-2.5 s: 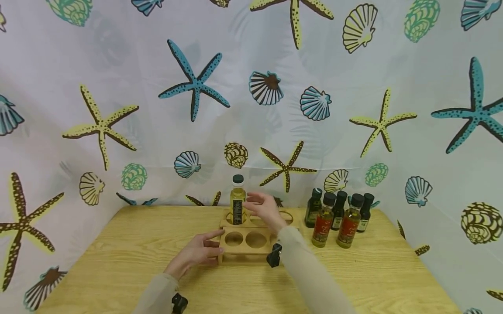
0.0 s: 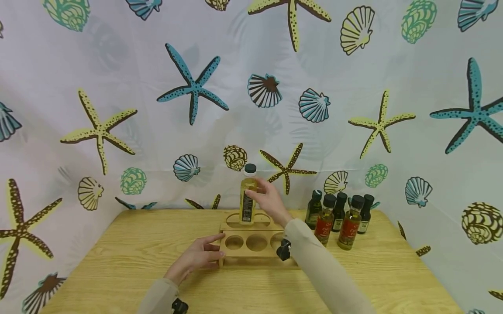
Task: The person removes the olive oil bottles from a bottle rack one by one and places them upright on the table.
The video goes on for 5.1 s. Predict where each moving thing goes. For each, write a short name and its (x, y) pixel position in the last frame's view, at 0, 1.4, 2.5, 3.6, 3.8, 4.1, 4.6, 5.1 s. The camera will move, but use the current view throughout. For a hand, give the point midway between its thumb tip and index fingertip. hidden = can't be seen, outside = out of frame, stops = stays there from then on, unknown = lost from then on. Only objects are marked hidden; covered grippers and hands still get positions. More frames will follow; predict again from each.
yellow olive oil bottle with black label: (248, 195) (278, 207) (305, 214) (338, 214) (344, 216) (348, 218) (357, 220) (366, 223)
right hand: (237, 180) (264, 190) (291, 196) (322, 195) (328, 196) (332, 198) (341, 200) (349, 204)

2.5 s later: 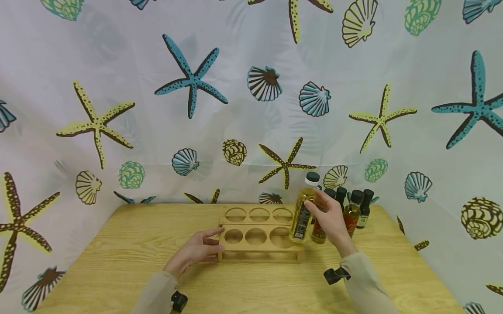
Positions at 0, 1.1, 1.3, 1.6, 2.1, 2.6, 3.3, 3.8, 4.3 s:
yellow olive oil bottle with black label: (304, 209) (337, 209) (343, 211) (347, 213) (356, 215) (365, 218) (377, 220) stops
right hand: (290, 191) (322, 191) (327, 192) (331, 193) (341, 195) (349, 199) (359, 203) stops

